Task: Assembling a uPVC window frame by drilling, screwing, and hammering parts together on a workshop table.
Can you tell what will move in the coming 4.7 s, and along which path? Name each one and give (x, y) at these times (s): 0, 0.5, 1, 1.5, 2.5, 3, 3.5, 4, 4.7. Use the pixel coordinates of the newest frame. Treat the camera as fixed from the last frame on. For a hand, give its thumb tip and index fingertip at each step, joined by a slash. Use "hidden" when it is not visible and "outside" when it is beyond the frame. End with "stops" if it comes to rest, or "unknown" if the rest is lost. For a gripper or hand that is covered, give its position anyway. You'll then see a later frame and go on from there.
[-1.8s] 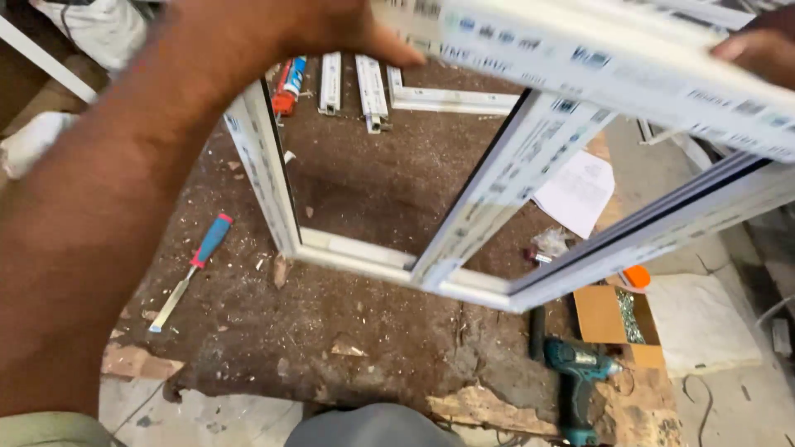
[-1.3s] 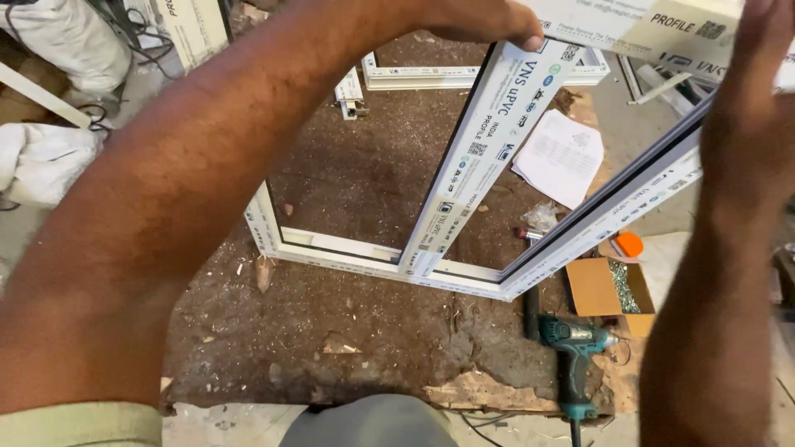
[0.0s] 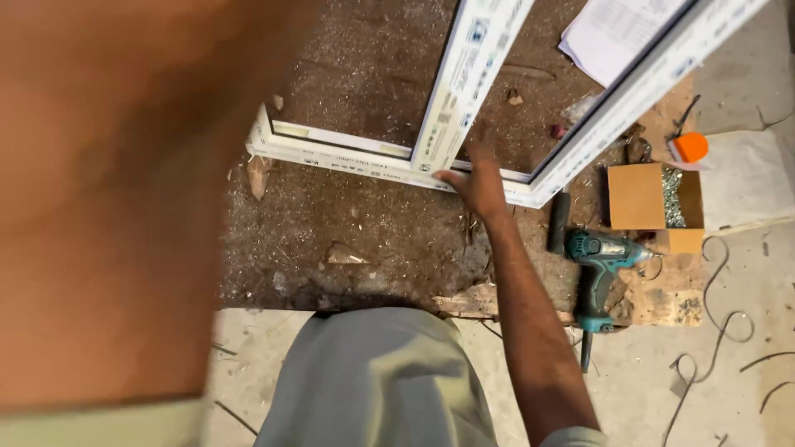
white uPVC window frame with mullion: (466, 68) (462, 66) (515, 2) (513, 46) (534, 34) (526, 41) (512, 32) (514, 37) (518, 32)
right hand: (436, 174)/(455, 140) (429, 174)/(446, 166) (438, 201)/(444, 190) (455, 165)/(494, 128) (573, 6)/outside outside outside (554, 7)/outside (513, 24)/outside

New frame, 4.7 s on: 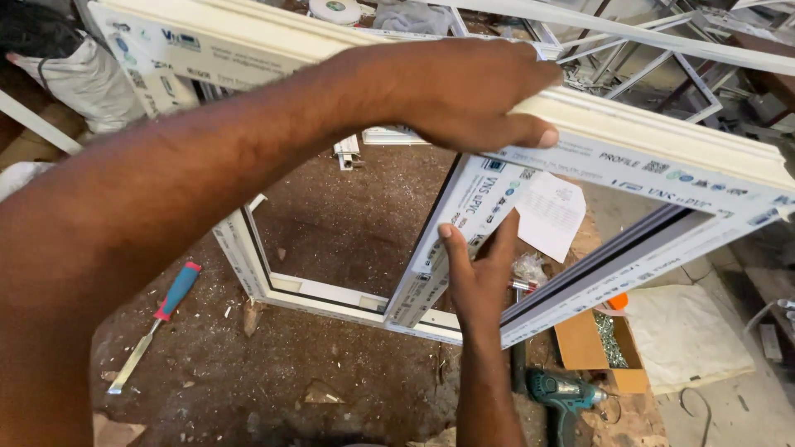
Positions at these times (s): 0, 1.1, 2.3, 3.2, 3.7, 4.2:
white uPVC window frame with mullion: (447, 236) (453, 207) (455, 211) (443, 229) (417, 266) (429, 291)
left hand: (544, 141)/(534, 96) (539, 95)/(533, 50) (554, 83)/(526, 69) (481, 151)/(526, 84) (137, 144)/(160, 95) (81, 138)/(131, 107)
right hand: (446, 227)/(489, 196) (386, 313)/(413, 291) (387, 320)/(408, 303) (425, 230)/(488, 191) (717, 294)/(727, 275) (771, 289)/(747, 206)

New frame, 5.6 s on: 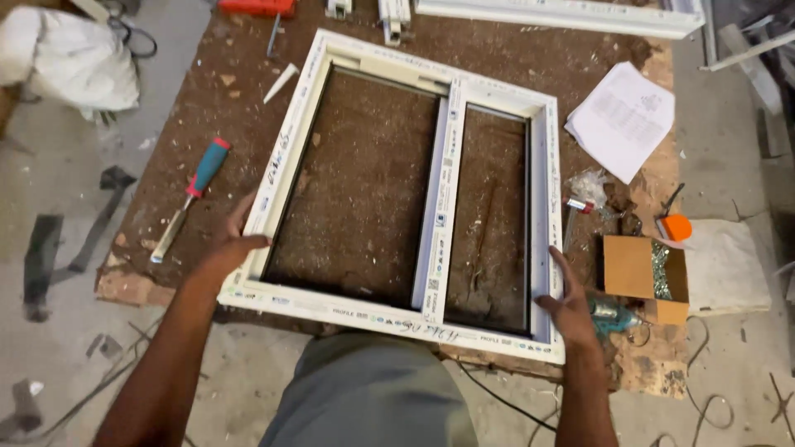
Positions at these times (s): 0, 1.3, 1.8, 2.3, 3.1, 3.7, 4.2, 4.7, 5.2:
white uPVC window frame with mullion: (441, 205) (442, 200) (442, 194) (439, 194) (441, 197) (441, 187) stops
chisel with blue and red handle: (193, 196) (193, 196) (193, 196) (193, 196) (193, 196) (193, 196) (193, 196) (194, 204) (238, 154)
red-faced mallet with steel shaft: (569, 236) (569, 236) (569, 236) (569, 236) (569, 236) (569, 236) (583, 237) (585, 313) (534, 400)
left hand: (272, 245)/(265, 196) (426, 329)/(410, 313) (491, 377)/(474, 354) unknown
right hand: (541, 307)/(553, 253) (532, 289)/(545, 257) (531, 288)/(545, 259) (528, 284)/(541, 255) (596, 327)/(607, 311) (554, 281)/(565, 260) (584, 264)/(595, 235) (507, 319)/(526, 308) (468, 393)/(481, 397)

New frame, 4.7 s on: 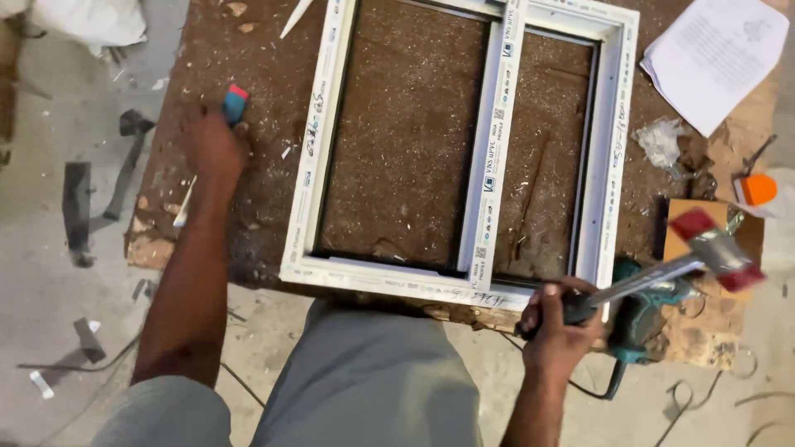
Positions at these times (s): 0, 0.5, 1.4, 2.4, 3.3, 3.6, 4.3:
chisel with blue and red handle: (217, 139) (258, 86) (497, 368) (500, 381) (503, 369) stops
red-faced mallet with steel shaft: (640, 283) (568, 368) outside outside outside outside outside
left hand: (242, 123)/(217, 104) (272, 95)/(263, 72) (485, 406)/(533, 403) (497, 407)/(536, 397) (495, 399)/(537, 376) (498, 395)/(539, 370) (497, 392)/(538, 368)
right hand: (549, 284)/(572, 274) (498, 351)/(511, 356) outside outside outside outside outside

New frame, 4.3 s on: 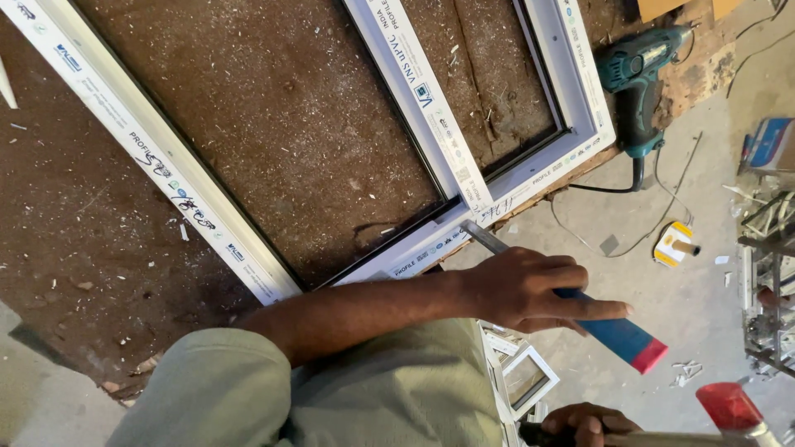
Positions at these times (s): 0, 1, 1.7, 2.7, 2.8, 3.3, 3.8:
chisel with blue and red handle: (569, 300) (569, 291) (530, 248) (553, 262) (550, 238) (608, 183) (631, 99)
red-faced mallet with steel shaft: (671, 437) (668, 422) (599, 395) (588, 219) (575, 201) (645, 142) (670, 91)
short white uPVC bead strip: (391, 247) (391, 247) (374, 237) (361, 245) (348, 230) (576, 3) outside
left hand: (580, 342)/(627, 319) (584, 324)/(621, 286) (555, 280)/(597, 271) (363, 267)/(352, 227) (351, 261)/(335, 223) (596, 48)/outside (670, 139)/(769, 95)
right hand: (587, 413)/(569, 428) (595, 409)/(587, 422) (551, 401)/(563, 402) (549, 244)/(562, 209) (543, 226)/(553, 194) (607, 170)/(618, 136) (644, 101)/(602, 103)

